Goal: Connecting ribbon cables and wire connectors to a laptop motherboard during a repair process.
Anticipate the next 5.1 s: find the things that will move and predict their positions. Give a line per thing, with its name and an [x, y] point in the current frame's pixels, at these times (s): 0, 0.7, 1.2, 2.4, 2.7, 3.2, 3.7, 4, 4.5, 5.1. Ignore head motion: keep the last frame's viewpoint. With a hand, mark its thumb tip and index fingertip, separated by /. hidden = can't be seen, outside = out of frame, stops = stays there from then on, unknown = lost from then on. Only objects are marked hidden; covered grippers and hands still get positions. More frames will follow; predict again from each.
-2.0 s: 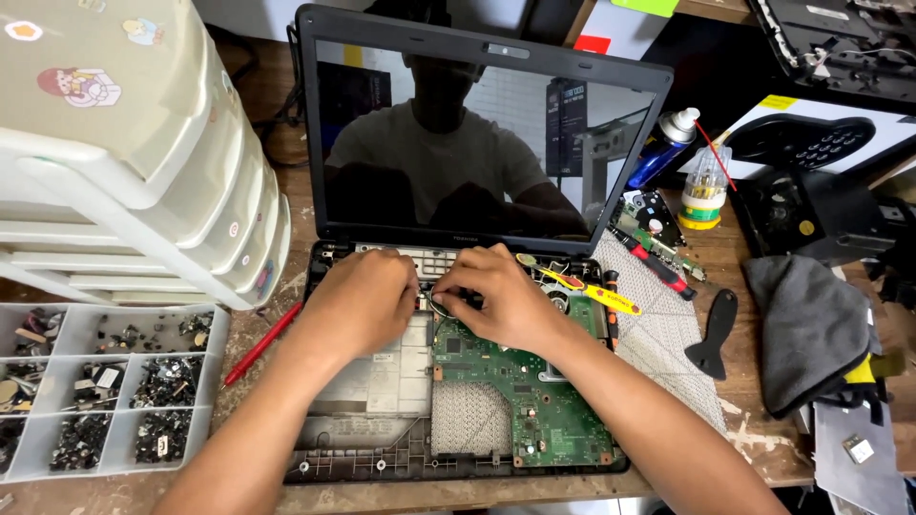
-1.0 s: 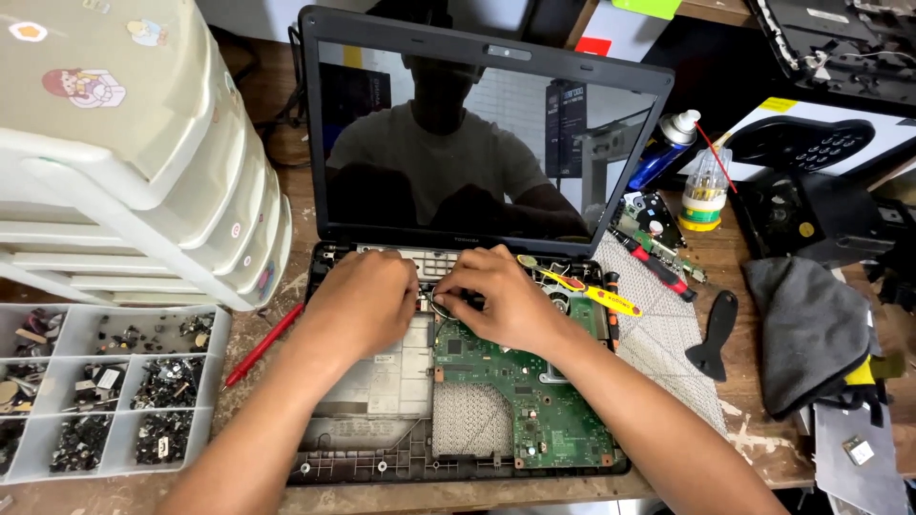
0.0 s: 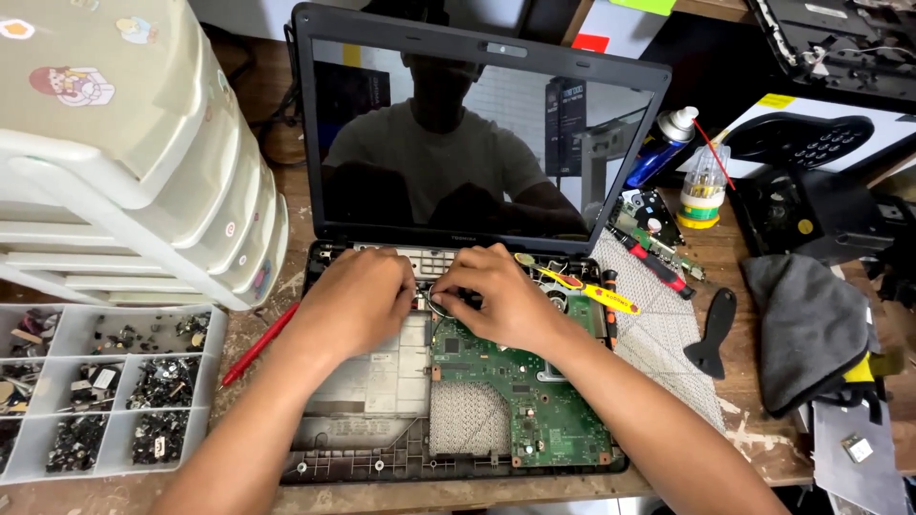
left hand: [400, 296]/[395, 316] [399, 292]/[394, 316] [401, 293]/[400, 313] [429, 295]/[430, 296] [429, 296]/[426, 297] [424, 301]/[420, 302] [402, 301]/[399, 301] stops

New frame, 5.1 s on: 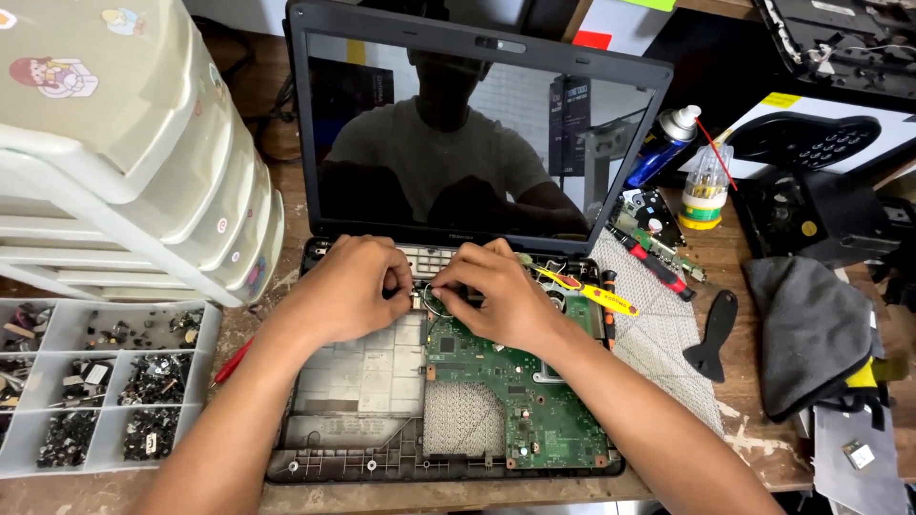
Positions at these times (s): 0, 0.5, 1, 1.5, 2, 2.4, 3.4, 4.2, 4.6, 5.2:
open black laptop with exposed motherboard: [455, 255] [455, 255] [455, 255] [455, 255] [455, 255] [455, 255] [455, 255] [455, 255] [468, 268] [476, 271]
left hand: [401, 298]/[397, 301] [404, 298]/[400, 303] [403, 301]/[405, 306] [402, 303]/[398, 309] [402, 296]/[398, 301] [403, 295]/[401, 301] [405, 293]/[401, 299] [405, 297]/[401, 299] [364, 283]/[349, 242] [369, 313]/[356, 258]
right hand: [439, 288]/[433, 290] [439, 288]/[435, 291] [438, 288]/[432, 290] [438, 290]/[433, 289] [437, 290]/[432, 290] [438, 289]/[433, 291] [439, 290]/[430, 289] [502, 230]/[517, 241] [625, 230]/[638, 215] [604, 225]/[595, 223]

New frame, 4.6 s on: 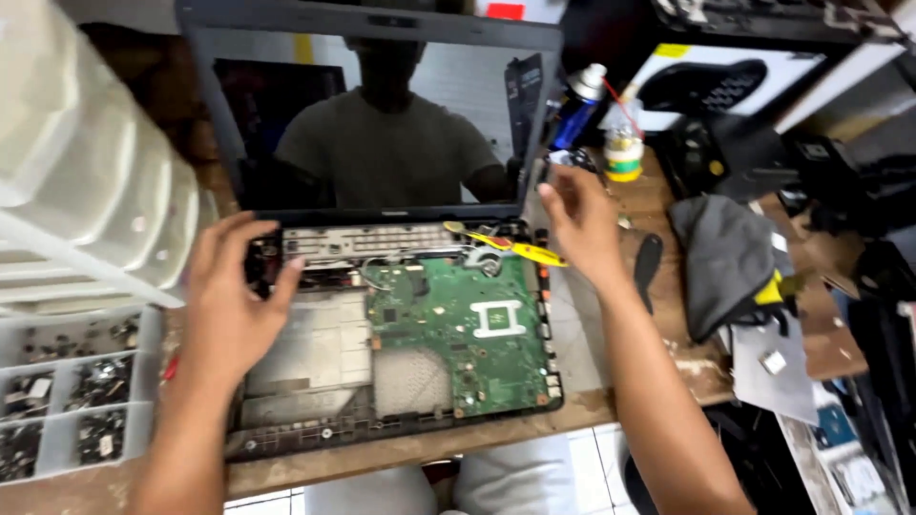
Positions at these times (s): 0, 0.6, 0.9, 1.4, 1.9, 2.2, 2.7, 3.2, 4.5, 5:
open black laptop with exposed motherboard: [394, 239] [402, 242] [436, 245] [434, 245] [439, 244] [429, 242] [441, 248] [442, 243] stops
orange and black screwdriver: [544, 272] [544, 272] [544, 272] [544, 272] [577, 298] [597, 314] [633, 282] hidden [427, 292] [439, 302]
red multimeter probe: [172, 368] [172, 368] [172, 368] [172, 368] [172, 368] [172, 368] [172, 368] [172, 368] [172, 368] [219, 277]
left hand: [295, 265]/[272, 227] [305, 293]/[286, 243] [335, 306]/[330, 253] [328, 305]/[327, 253] [327, 301]/[318, 247] [326, 302]/[313, 246] [287, 313]/[302, 268] [290, 310]/[294, 265] [362, 277]/[363, 264] [295, 279]/[292, 260]
right hand: [543, 187]/[554, 172] [527, 186]/[518, 185] [563, 189]/[556, 188] [572, 195]/[572, 165] [579, 260]/[567, 241] [590, 271]/[569, 262] [632, 214]/[616, 232] [452, 277]/[434, 269] [409, 316]/[396, 305] [422, 320]/[416, 316]

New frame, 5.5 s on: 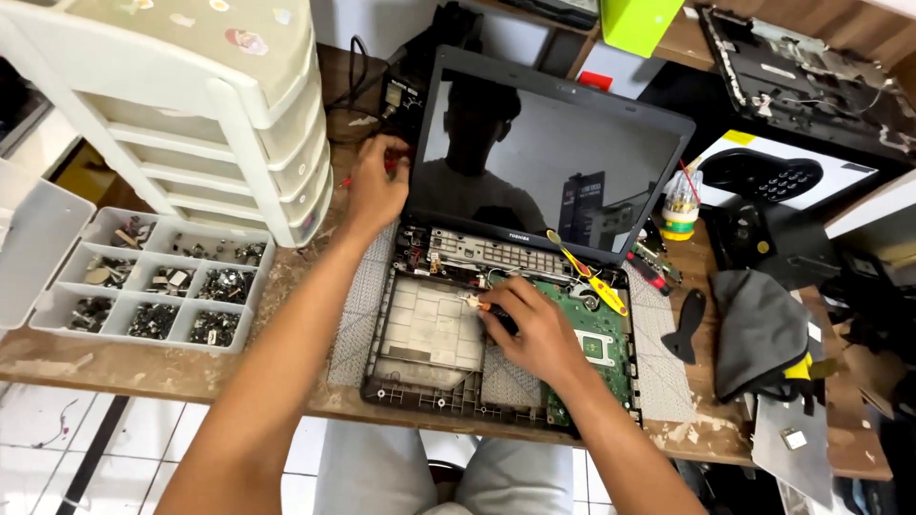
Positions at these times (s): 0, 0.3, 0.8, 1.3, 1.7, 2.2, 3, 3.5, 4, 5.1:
orange and black screwdriver: [497, 313] [494, 315] [524, 299] [644, 349] [651, 351] [680, 364] stops
red multimeter probe: [369, 172] [375, 178] [383, 186] stops
thin wire cable with white connector: [479, 281] [479, 281] [479, 281] [479, 281] [479, 281] [485, 277] [495, 269] stops
left hand: [404, 164]/[405, 150] [406, 173]/[415, 170] [517, 269]/[519, 273] [655, 338]/[663, 327] [664, 345]/[690, 329] [599, 284]/[602, 279] [488, 257]/[487, 254] [477, 272]/[475, 275] [473, 258]/[473, 262] [480, 262]/[484, 271]
right hand: [484, 312]/[480, 305] [480, 313]/[477, 305] [521, 296]/[520, 290] [659, 347]/[669, 340] [678, 353]/[686, 345] [599, 304]/[606, 287] [527, 249]/[527, 261] [507, 273]/[503, 276] [501, 275]/[496, 268] [502, 268]/[496, 265]

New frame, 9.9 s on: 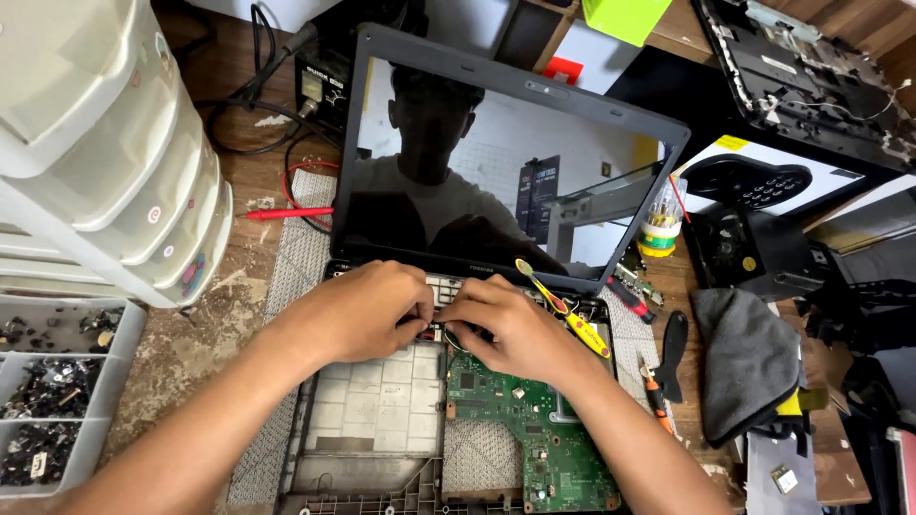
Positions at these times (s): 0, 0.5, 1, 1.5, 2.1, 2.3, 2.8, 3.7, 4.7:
left hand: [415, 322]/[421, 326] [418, 320]/[422, 324] [420, 323]/[424, 328] [426, 328]/[422, 330] [421, 321]/[422, 324] [423, 323]/[426, 324] [422, 324]/[427, 326] [391, 304]/[400, 304] [334, 279]/[322, 302]
right hand: [450, 325]/[440, 328] [449, 325]/[439, 328] [450, 325]/[442, 328] [451, 324]/[447, 324] [451, 324]/[452, 327] [449, 326]/[450, 329] [448, 326]/[449, 327] [448, 326]/[437, 323] [432, 334]/[427, 333]

